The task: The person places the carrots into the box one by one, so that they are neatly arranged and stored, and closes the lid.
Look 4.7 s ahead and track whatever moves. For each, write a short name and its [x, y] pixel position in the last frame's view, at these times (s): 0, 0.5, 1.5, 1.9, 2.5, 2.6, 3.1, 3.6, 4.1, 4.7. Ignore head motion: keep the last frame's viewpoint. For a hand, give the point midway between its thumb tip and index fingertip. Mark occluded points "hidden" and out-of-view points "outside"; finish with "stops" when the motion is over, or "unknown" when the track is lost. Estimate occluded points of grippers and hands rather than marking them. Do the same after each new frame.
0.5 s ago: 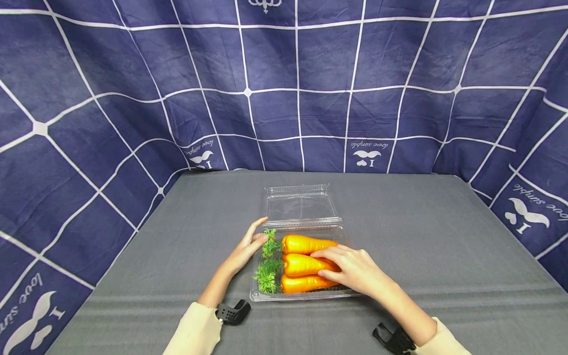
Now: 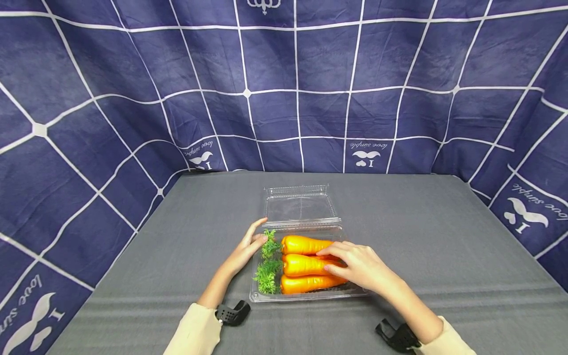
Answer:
right hand: [318, 265] [326, 252] [340, 218] [348, 206] [359, 199] [360, 199] [357, 200] [353, 202] [345, 203] [340, 207]

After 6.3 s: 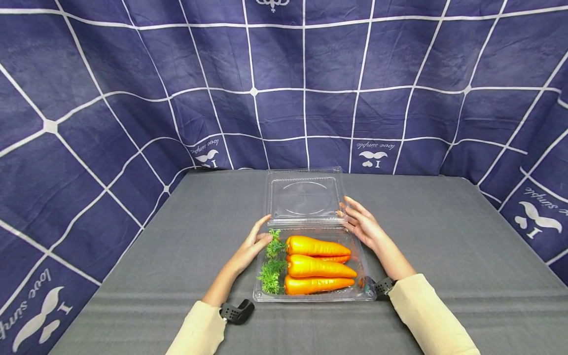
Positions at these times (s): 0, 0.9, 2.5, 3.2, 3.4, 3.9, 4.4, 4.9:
clear plastic box with hinged lid: [310, 245] [310, 242] [311, 247] [312, 256] stops
left hand: [266, 228] [266, 229] [265, 228] [259, 227] [258, 225] [259, 223] [254, 230] [255, 253]
right hand: [345, 203] [348, 202] [357, 214] [359, 230] [360, 234] [360, 244] [360, 251] [361, 254]

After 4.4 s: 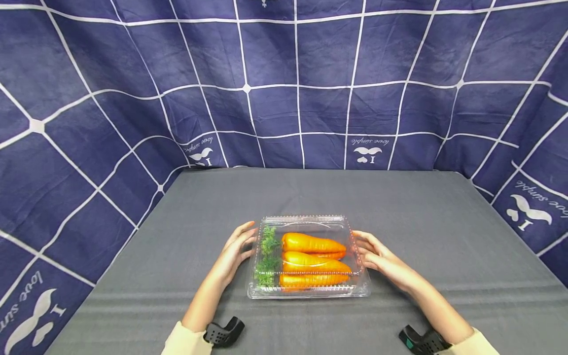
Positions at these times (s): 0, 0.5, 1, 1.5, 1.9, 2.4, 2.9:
left hand: [249, 228] [250, 251] [251, 266] stops
right hand: [354, 247] [355, 250] [355, 252] [357, 256] [358, 264] stops

